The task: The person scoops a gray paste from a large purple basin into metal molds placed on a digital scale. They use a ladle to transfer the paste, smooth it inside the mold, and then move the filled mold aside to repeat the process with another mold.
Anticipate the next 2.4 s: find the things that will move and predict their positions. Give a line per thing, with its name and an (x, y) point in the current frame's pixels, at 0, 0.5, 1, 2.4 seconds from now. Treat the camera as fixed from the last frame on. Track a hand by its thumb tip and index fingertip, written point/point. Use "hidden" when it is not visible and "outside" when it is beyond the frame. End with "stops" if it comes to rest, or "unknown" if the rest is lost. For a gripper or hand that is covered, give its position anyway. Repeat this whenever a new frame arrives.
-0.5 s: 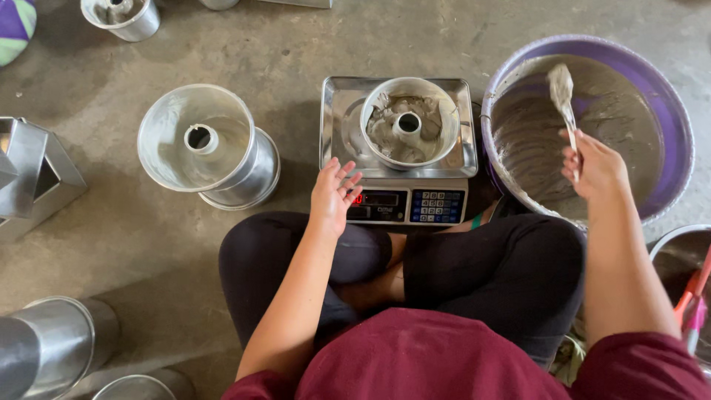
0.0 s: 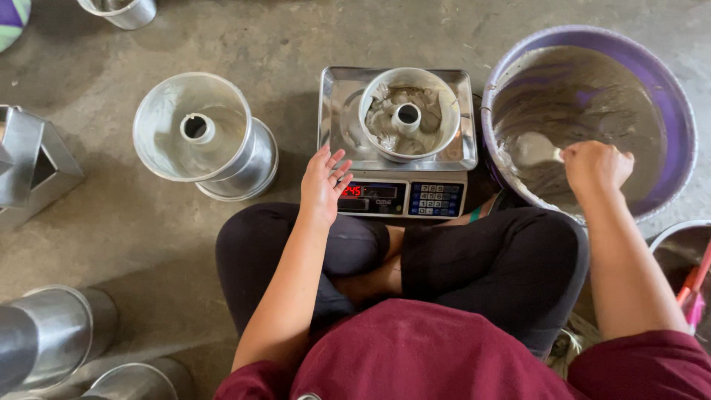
white plastic ladle: (544, 151) (438, 108) (385, 121) (383, 78)
small round metal tube mold with gray paste: (409, 114) (409, 114) (408, 118) (387, 116)
left hand: (324, 154)/(328, 146) (353, 144)/(355, 137) (376, 142)/(368, 125) (350, 139)/(344, 135)
right hand: (564, 149)/(566, 158) (464, 94)/(467, 93) (393, 109)/(395, 98) (402, 73)/(409, 58)

